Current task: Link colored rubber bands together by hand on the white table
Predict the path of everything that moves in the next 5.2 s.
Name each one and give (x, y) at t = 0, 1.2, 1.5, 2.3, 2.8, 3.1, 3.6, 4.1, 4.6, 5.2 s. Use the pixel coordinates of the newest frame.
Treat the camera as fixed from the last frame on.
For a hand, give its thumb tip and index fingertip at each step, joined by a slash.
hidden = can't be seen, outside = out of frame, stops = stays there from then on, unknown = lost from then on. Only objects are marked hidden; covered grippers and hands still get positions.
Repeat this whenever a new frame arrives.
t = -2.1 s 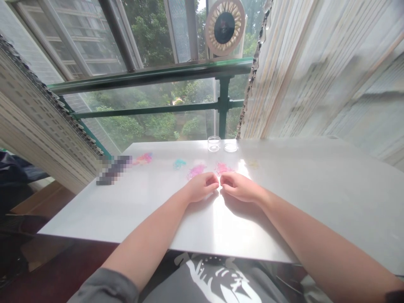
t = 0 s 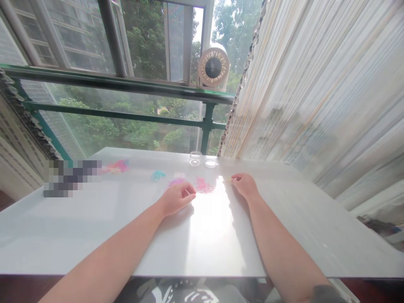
left hand: (194, 196)/(193, 197) (184, 185)/(184, 185) (123, 165)/(129, 162) (111, 181)/(106, 172) (117, 181)/(118, 175) (120, 180)/(121, 173) (117, 178)/(120, 172) (118, 175)/(119, 173) (115, 175)/(117, 171) (112, 176)/(117, 173)
right hand: (235, 181)/(231, 179) (214, 188)/(213, 191) (214, 188)/(215, 193) (212, 189)/(216, 195) stops

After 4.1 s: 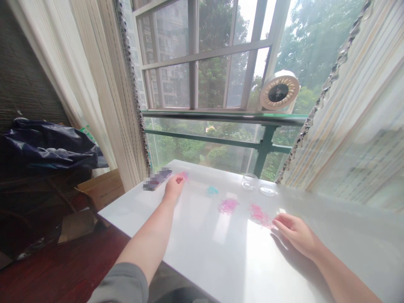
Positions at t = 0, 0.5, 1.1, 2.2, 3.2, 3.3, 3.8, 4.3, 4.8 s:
small yellow rubber band: hidden hidden (182, 179) (198, 181) (257, 222) (256, 221) (259, 218) (298, 215) hidden
left hand: (183, 182)/(183, 180) (181, 181)/(182, 178) (179, 182)/(182, 180) (199, 182)/(198, 180) (255, 222)/(256, 223) (254, 222)/(255, 223) (247, 215)/(247, 216) (241, 208)/(241, 207) (233, 199)/(233, 198)
right hand: (272, 221)/(278, 231) (272, 221)/(277, 231) (272, 221)/(278, 231) (270, 221)/(273, 230) (259, 226)/(256, 226) (260, 226)/(256, 225) (264, 222)/(260, 223) (303, 216)/(297, 216) (311, 217)/(301, 211)

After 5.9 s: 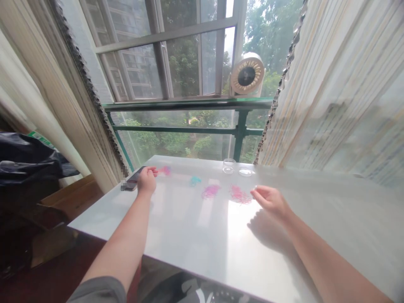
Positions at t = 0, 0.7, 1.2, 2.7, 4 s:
small yellow rubber band: hidden hidden (163, 178) (232, 202) (233, 205)
left hand: (150, 172)/(155, 169) (163, 181)/(163, 182) (162, 180)/(161, 181) (230, 201)/(231, 203) (229, 206)/(230, 207)
right hand: (253, 191)/(259, 200) (233, 215)/(244, 219) (231, 215)/(244, 219) (233, 205)/(238, 212) (235, 206)/(237, 211)

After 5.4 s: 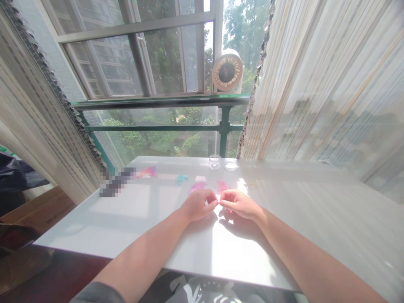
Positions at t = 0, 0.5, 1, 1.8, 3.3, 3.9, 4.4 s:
small yellow rubber band: (218, 201) (219, 202) (219, 203) (222, 200) (231, 193) (257, 182) hidden
left hand: (216, 203)/(216, 206) (216, 203)/(218, 206) (215, 203)/(217, 206) (214, 197)/(214, 200) (214, 201)/(214, 202) (221, 210)/(223, 216) (218, 208)/(219, 213)
right hand: (219, 204)/(222, 208) (220, 205)/(224, 208) (220, 208)/(223, 209) (224, 202)/(222, 205) (233, 193)/(232, 195) (260, 182)/(257, 184) (258, 181)/(254, 182)

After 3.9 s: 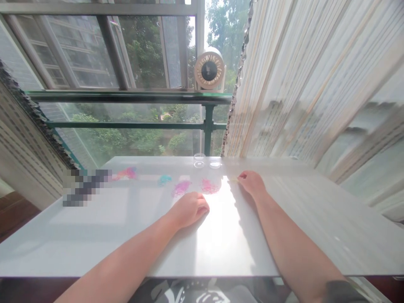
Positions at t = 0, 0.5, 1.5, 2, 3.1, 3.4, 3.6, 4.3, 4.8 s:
pale yellow rubber band: hidden (237, 177) (209, 201) (203, 202) stops
left hand: (205, 208)/(207, 214) (202, 207)/(203, 212) (201, 207)/(202, 209) (201, 203)/(201, 206) (202, 209)/(202, 211) stops
right hand: (242, 179)/(239, 180) (240, 177)/(236, 179) (214, 202)/(210, 201) (206, 205)/(208, 208) (207, 208)/(209, 213) (207, 207)/(209, 212) (208, 207)/(209, 212) (208, 206)/(208, 212) (209, 204)/(208, 207)

